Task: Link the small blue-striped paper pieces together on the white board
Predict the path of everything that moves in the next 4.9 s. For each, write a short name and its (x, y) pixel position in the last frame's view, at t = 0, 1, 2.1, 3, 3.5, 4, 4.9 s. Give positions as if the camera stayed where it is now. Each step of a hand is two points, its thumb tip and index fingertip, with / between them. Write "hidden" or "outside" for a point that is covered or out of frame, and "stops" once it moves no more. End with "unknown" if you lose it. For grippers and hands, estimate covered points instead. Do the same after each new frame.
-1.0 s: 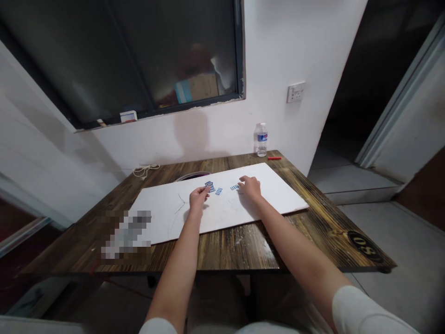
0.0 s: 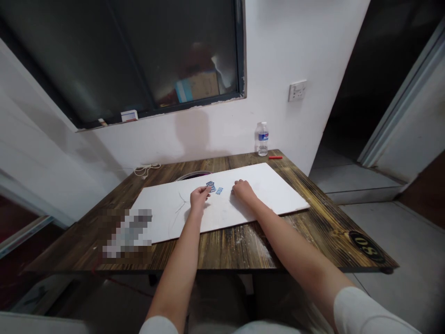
small blue-striped paper piece: (233, 190) hidden (217, 186) hidden hidden hidden hidden
right hand: (234, 192)/(235, 192) (236, 191)/(234, 192) (220, 185)/(219, 186) (218, 186)/(221, 188) (217, 189)/(222, 189) (220, 192)/(220, 186) (219, 202)/(219, 202)

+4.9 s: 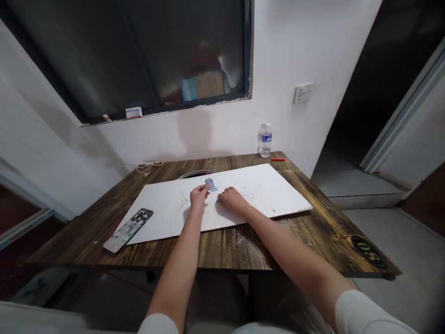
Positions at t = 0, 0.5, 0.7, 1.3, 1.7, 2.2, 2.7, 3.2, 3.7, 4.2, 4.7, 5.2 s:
bunch of blue-striped paper pieces: (209, 184) (211, 184) (214, 186) (215, 184) (208, 183) (207, 183) (208, 183) (207, 185) (212, 185) (227, 189) (223, 188) (219, 186)
small blue-striped paper piece: (219, 198) (222, 185) (218, 184) hidden hidden hidden hidden hidden hidden hidden hidden hidden
small blue-striped paper piece: (214, 189) (214, 189) (214, 189) (214, 189) (214, 189) (214, 189) (216, 187) (218, 184) (221, 182) (229, 194) hidden hidden
left hand: (211, 184)/(209, 186) (214, 185)/(211, 187) (216, 186)/(213, 189) (217, 186)/(214, 188) (210, 184)/(208, 186) (209, 183)/(206, 185) (209, 184)/(207, 186) (209, 185)/(207, 187) (212, 186)/(211, 188) (227, 191)/(224, 193) (224, 189)/(222, 191) (220, 186)/(217, 188)
right hand: (221, 202)/(221, 201) (223, 187)/(220, 187) (223, 187)/(219, 186) (222, 190)/(216, 188) (221, 190)/(218, 183) (216, 193)/(214, 189) (210, 191)/(211, 192) (215, 188)/(214, 190) (225, 183)/(220, 184) (233, 194)/(228, 194) (239, 193)/(233, 192) (246, 213)/(237, 207)

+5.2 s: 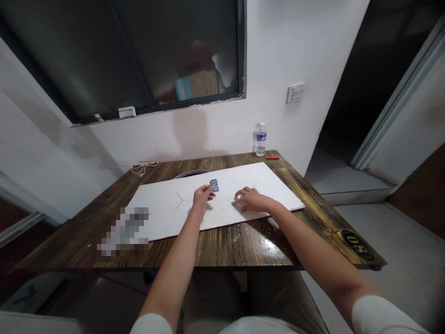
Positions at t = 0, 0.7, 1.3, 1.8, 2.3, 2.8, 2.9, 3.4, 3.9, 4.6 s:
bunch of blue-striped paper pieces: (214, 186) (215, 185) (215, 186) (216, 186) (223, 189) (225, 190) (225, 190) (218, 187) stops
small blue-striped paper piece: hidden hidden hidden (230, 202) (231, 193) (228, 193) (229, 193) hidden hidden hidden
left hand: (215, 186)/(213, 188) (216, 186)/(213, 188) (216, 186)/(213, 188) (217, 186)/(214, 188) (224, 189)/(221, 191) (227, 192)/(224, 194) (227, 193)/(224, 195) (220, 186)/(217, 188) stops
right hand: (242, 212)/(232, 206) (240, 210)/(235, 207) (238, 209)/(234, 207) (232, 207)/(226, 202) (234, 192)/(228, 191) (233, 193)/(223, 187) (233, 193)/(223, 188) (241, 200)/(241, 196) (250, 209)/(248, 205) (250, 210)/(247, 205)

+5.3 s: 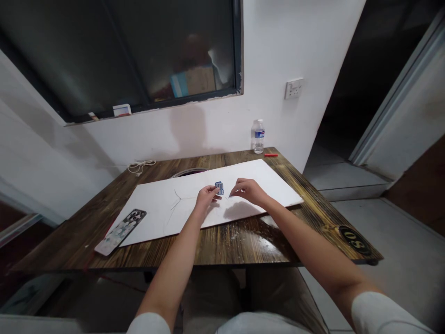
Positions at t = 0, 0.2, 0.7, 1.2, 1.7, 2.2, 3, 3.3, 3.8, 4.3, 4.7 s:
bunch of blue-striped paper pieces: (219, 187) (222, 190) (223, 188) (221, 188) (214, 184) (214, 184) (225, 192) (227, 192) (219, 186) stops
left hand: (221, 188)/(218, 189) (224, 190)/(221, 191) (224, 190)/(222, 191) (223, 188)/(219, 189) (216, 185)/(212, 187) (216, 185)/(213, 187) (226, 192)/(224, 193) (228, 195)/(225, 195) (221, 187)/(217, 188) stops
right hand: (232, 194)/(231, 195) (232, 191)/(228, 191) (228, 196)/(221, 190) (225, 201)/(220, 189) (223, 223)/(217, 212) unknown

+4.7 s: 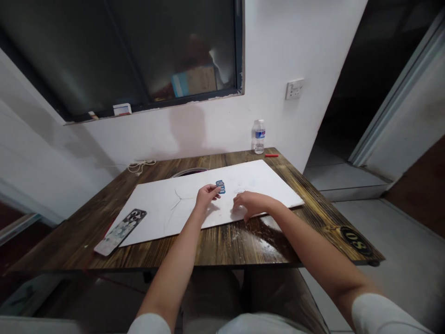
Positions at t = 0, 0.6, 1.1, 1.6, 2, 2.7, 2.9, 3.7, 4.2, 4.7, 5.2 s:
small blue-striped paper piece: hidden hidden (233, 203) (231, 195) (229, 194) hidden hidden hidden hidden hidden hidden
right hand: (246, 222)/(233, 213) (244, 217)/(235, 216) (238, 201)/(232, 205) (232, 193)/(233, 194) (229, 190)/(234, 193) (230, 188)/(233, 192) (239, 186)/(238, 185) (247, 195)/(245, 196) stops

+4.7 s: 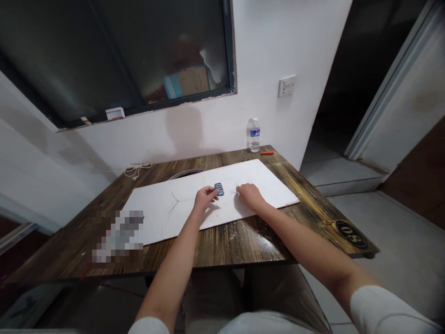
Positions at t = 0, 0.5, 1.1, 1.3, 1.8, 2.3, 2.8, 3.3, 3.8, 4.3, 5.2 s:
right hand: (242, 194)/(241, 194) (241, 195)/(239, 196) (241, 194)/(238, 195) (240, 194)/(237, 193) (241, 192)/(237, 191) (233, 193)/(227, 191) (226, 191)/(230, 190) (227, 189)/(230, 189) (244, 192)/(247, 188) (241, 197)/(243, 196) (242, 197)/(240, 195)

